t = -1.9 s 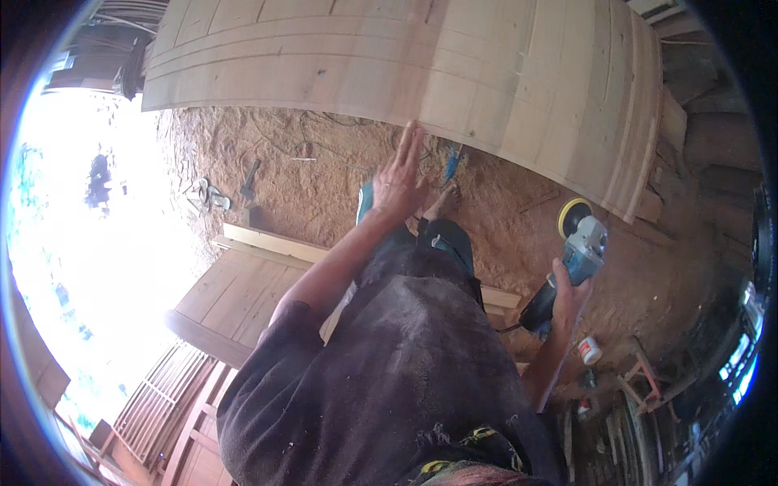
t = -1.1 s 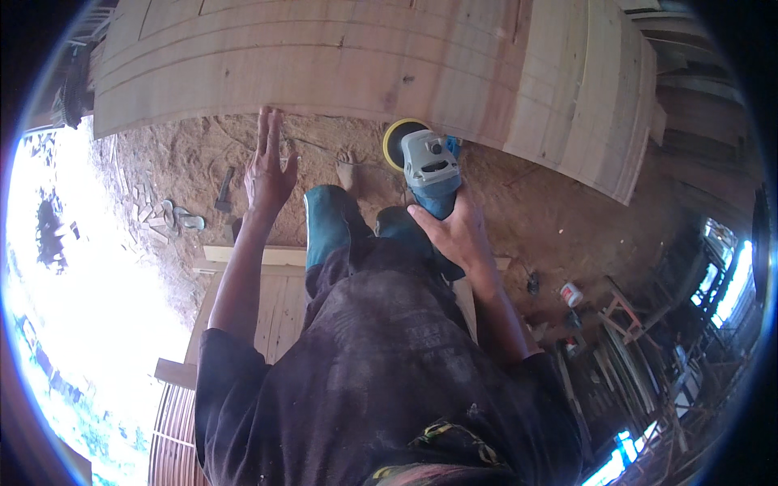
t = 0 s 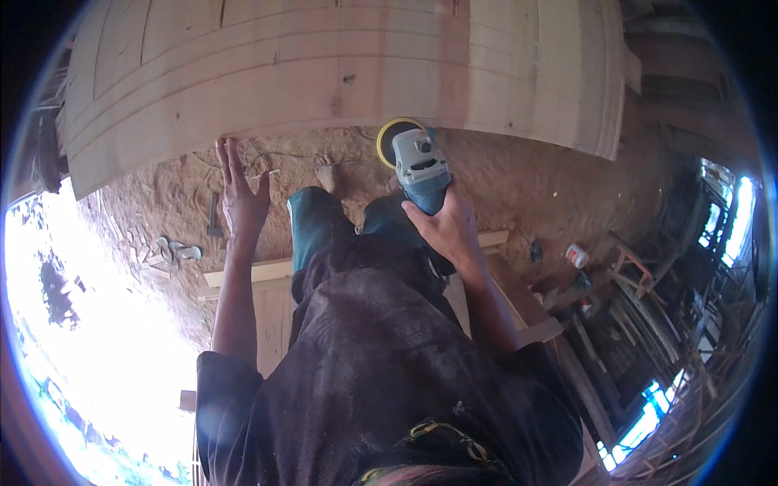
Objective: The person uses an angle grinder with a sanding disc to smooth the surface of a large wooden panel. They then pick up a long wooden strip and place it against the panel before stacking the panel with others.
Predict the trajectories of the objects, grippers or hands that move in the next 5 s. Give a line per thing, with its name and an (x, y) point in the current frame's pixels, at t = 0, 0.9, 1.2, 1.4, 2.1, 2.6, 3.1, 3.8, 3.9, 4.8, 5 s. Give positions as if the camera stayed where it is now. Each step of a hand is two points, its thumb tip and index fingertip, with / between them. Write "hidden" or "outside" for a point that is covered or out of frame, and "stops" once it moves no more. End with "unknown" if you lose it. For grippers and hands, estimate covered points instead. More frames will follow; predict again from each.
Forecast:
blue angle grinder with yellow sanding disc: (424, 185) (471, 188) (490, 189) (499, 190) (547, 194) (577, 226) (573, 217) (529, 161) (528, 159) (563, 177) (582, 201)
left hand: (263, 172)/(230, 137) (262, 166)/(218, 141) (262, 163)/(215, 139) (259, 162)/(213, 139) (289, 161)/(250, 130) (457, 170)/(448, 124) (452, 206)/(443, 179) (497, 208)/(490, 196) (496, 206)/(488, 195) (462, 202)/(454, 190) (386, 176)/(375, 162)
right hand: (409, 202)/(436, 175) (457, 203)/(480, 177) (475, 202)/(496, 183) (485, 202)/(504, 185) (535, 198)/(549, 188) (571, 221)/(570, 218) (569, 217)/(568, 213) (529, 164)/(524, 157) (527, 161)/(523, 153) (563, 173)/(560, 165) (574, 198)/(572, 190)

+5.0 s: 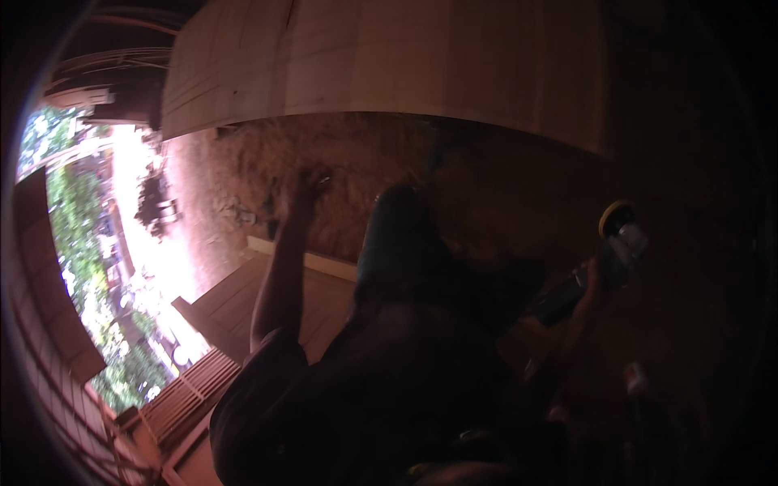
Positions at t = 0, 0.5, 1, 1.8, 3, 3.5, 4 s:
blue angle grinder with yellow sanding disc: (605, 267) (386, 199) (341, 175) (369, 179) (336, 164) (377, 168) (435, 179)
left hand: (308, 169)/(315, 159) (259, 113)/(270, 111) (262, 117)/(270, 117) (261, 118)/(271, 118) (266, 113)/(275, 114) (265, 114)/(275, 115) (259, 113)/(271, 113)
right hand: (584, 254)/(596, 247) (352, 210)/(398, 193) (317, 186)/(358, 165) (342, 186)/(385, 173) (316, 174)/(350, 155) (351, 177)/(392, 163) (404, 181)/(448, 173)

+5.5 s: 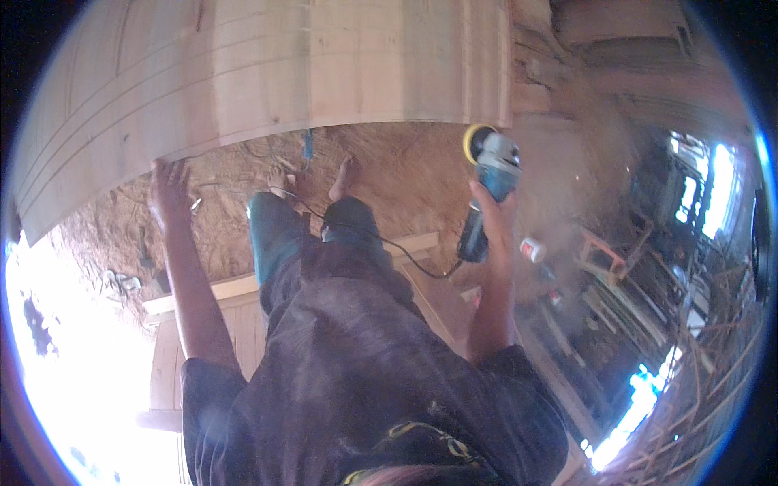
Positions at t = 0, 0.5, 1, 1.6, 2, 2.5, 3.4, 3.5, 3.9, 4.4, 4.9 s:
blue angle grinder with yellow sanding disc: (491, 185) (485, 154) (341, 333) (101, 360) (88, 352) (86, 293) (93, 241) stops
left hand: (165, 165)/(164, 158) (257, 185)/(264, 184) (340, 312)/(350, 237) (128, 360)/(132, 341) (100, 332)/(106, 326) (96, 278)/(107, 283) (106, 230)/(110, 241) (107, 230)/(111, 241) (114, 238)/(116, 244) (142, 258)/(148, 260) (147, 259)/(154, 255)
right hand: (477, 184)/(486, 176) (490, 124)/(483, 126) (350, 187)/(335, 148) (93, 333)/(104, 319) (50, 290)/(53, 276) (36, 219)/(30, 194) unknown

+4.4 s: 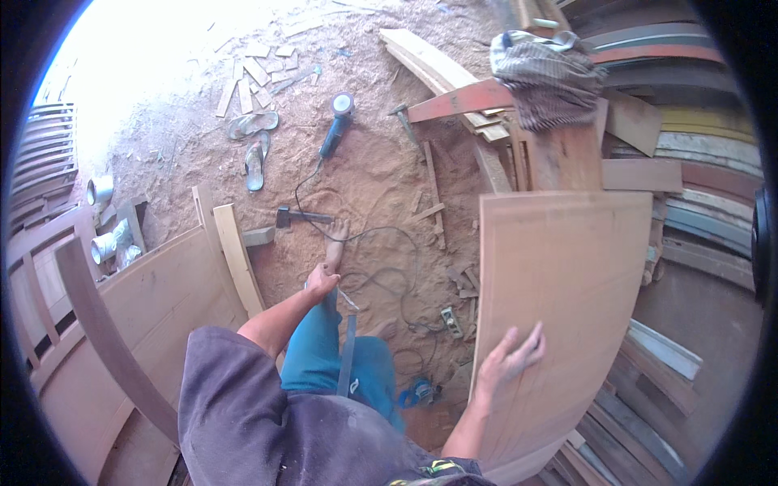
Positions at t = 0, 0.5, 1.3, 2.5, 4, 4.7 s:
large grooved wooden door panel: (553, 346) (553, 346) (553, 346) (525, 369) (460, 449) (336, 453)
left hand: (338, 276)/(325, 265) (372, 351)/(366, 339) (444, 401)/(436, 385) (445, 378)/(443, 364) (343, 372)/(367, 355) (351, 351)/(353, 339)
right hand: (515, 332)/(541, 327) (506, 424)/(523, 420) (500, 441)/(511, 438) (582, 427)/(571, 428) outside outside

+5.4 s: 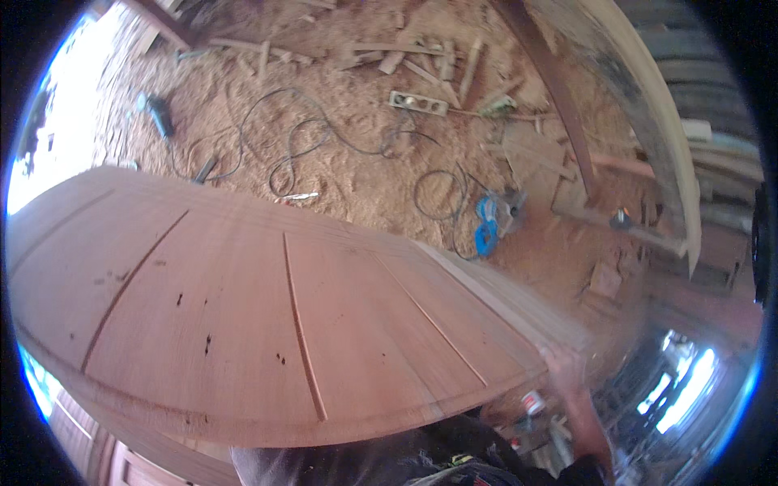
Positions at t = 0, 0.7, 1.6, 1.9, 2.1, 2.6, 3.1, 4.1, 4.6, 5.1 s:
large grooved wooden door panel: (310, 328) (313, 204) (371, 239) (427, 278) (458, 296) (459, 305) (462, 303) (452, 291) (410, 276) (385, 265)
left hand: (266, 185)/(289, 182) (269, 215)/(290, 210) outside unknown
right hand: (544, 364)/(540, 346) (489, 317)/(497, 303) (508, 323)/(512, 305) (503, 322)/(508, 307) (500, 322)/(505, 307) (510, 342)/(511, 322) (567, 303)/(561, 294) (631, 248)/(626, 240) (618, 231)/(611, 219) (573, 172)/(568, 164)

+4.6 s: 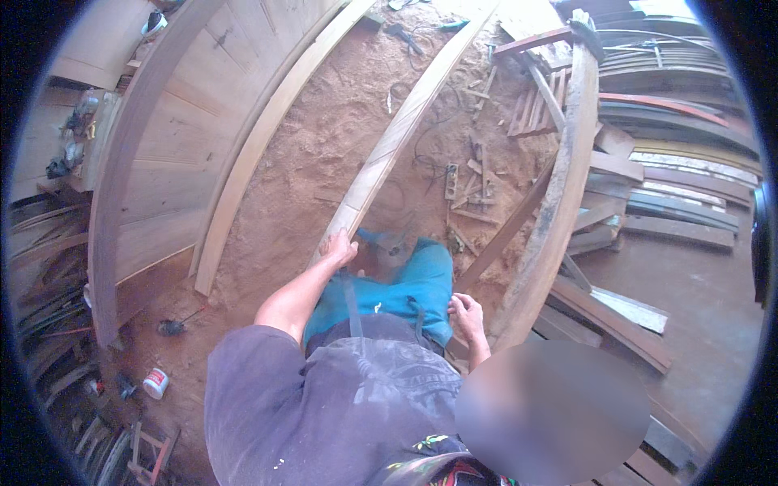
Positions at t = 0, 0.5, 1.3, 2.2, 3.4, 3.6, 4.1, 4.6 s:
large grooved wooden door panel: (387, 152) (398, 134) (407, 120) (327, 120) (353, 136) (358, 145) (346, 134) (347, 134)
long pale wooden strip: (258, 140) (258, 140) (258, 140) (258, 140) (258, 140) (303, 106) (294, 102) (289, 133)
left hand: (355, 245)/(344, 231) (370, 229)/(358, 219) (370, 225)/(364, 209) (276, 242)/(273, 224) (309, 230)/(300, 206) (308, 231)/(299, 226) (309, 203)/(294, 199) (296, 213)/(292, 198)
right hand: (453, 297)/(453, 295) (487, 226)/(484, 230) (448, 78)/(452, 85) (380, 68)/(385, 74) (315, 84)/(327, 89) (308, 87)/(318, 92) (297, 82)/(307, 83) (296, 76)/(302, 75)

